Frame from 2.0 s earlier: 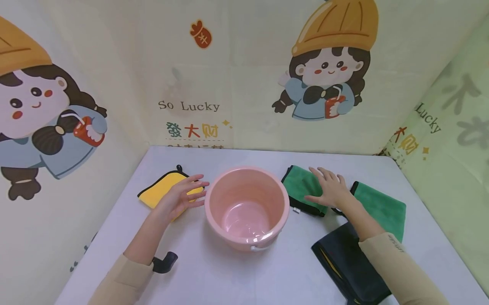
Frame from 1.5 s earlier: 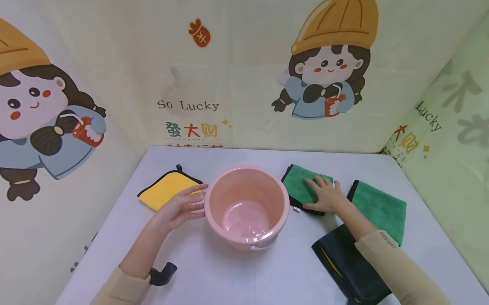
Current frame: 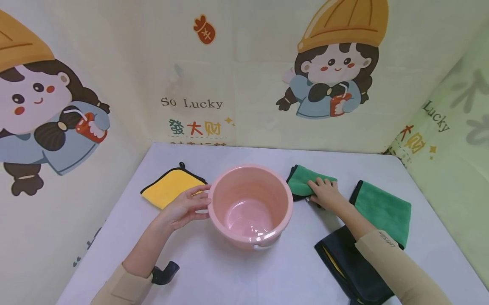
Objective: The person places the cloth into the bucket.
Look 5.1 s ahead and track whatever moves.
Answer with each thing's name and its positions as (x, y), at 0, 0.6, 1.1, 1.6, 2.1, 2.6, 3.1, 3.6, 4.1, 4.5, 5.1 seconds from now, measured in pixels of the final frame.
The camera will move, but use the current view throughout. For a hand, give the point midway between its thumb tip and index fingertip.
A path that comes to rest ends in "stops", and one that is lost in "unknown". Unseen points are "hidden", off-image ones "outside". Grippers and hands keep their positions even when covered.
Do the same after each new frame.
green cloth with black trim: (310, 182) (310, 171) (304, 150) (289, 150) (264, 170) (248, 186) (244, 192) (242, 194) (242, 198) (242, 199) (243, 203)
right hand: (310, 192) (315, 174) (313, 156) (300, 157) (274, 178) (256, 195) (249, 201) (246, 204) (242, 208) (241, 211) (244, 217)

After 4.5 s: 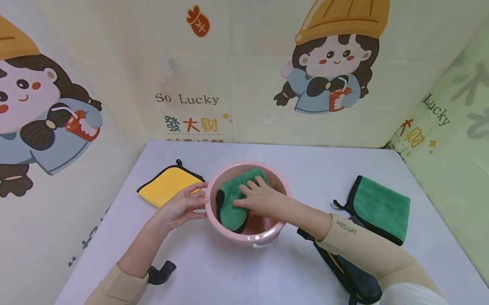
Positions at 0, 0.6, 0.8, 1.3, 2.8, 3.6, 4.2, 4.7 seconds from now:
green cloth with black trim: (240, 198) (241, 202) (242, 203) (247, 211) stops
dark gray cloth: (352, 274) (352, 274) (352, 274) (352, 274) (352, 274) (352, 274) (360, 263) (361, 259)
right hand: (239, 210) (242, 216) (243, 218) (240, 204) (348, 234) (347, 256) (350, 258) (353, 257)

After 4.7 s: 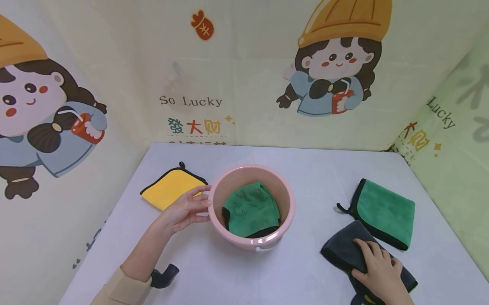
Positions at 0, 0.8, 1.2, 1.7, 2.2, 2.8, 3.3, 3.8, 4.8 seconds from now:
dark gray cloth: (363, 259) (367, 250) (366, 229) (358, 204) (339, 183) (305, 173) (276, 177) (258, 189) (248, 197)
right hand: (357, 261) (367, 253) (369, 235) (357, 208) (340, 193) (307, 181) (273, 186) (249, 197) (238, 211)

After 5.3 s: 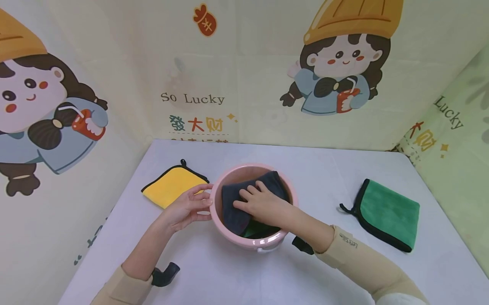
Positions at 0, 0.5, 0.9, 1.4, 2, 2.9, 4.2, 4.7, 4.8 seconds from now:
green cloth with black trim: (388, 213) (388, 213) (388, 213) (388, 213) (388, 213) (388, 213) (390, 200) (388, 192) (381, 189)
right hand: (239, 213) (242, 215) (244, 219) (281, 181) (363, 184) (385, 214) (387, 215) (392, 207) (392, 204)

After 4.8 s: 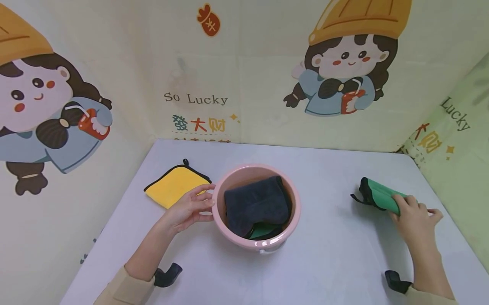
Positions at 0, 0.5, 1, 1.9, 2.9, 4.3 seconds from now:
green cloth with black trim: (389, 197) (370, 175) (337, 162) (275, 176) (253, 190) (251, 202)
right hand: (396, 207) (379, 186) (351, 172) (286, 185) (260, 201) (251, 221)

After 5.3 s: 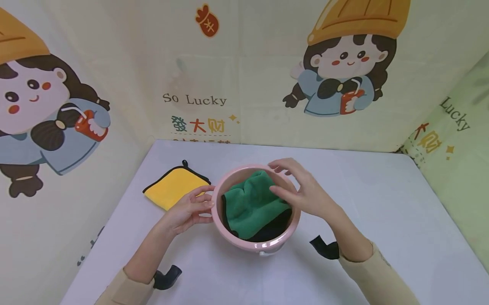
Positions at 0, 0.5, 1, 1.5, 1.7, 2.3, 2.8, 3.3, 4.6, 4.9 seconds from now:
yellow cloth with black trim: (175, 187) (175, 187) (175, 187) (175, 187) (175, 187) (175, 187) (178, 189) (178, 187) (193, 171) (205, 171)
left hand: (215, 197) (215, 197) (214, 196) (214, 196) (204, 185) (187, 191) (185, 196) (186, 194) (193, 173) (205, 176)
right hand: (270, 181) (305, 178) (297, 194) stops

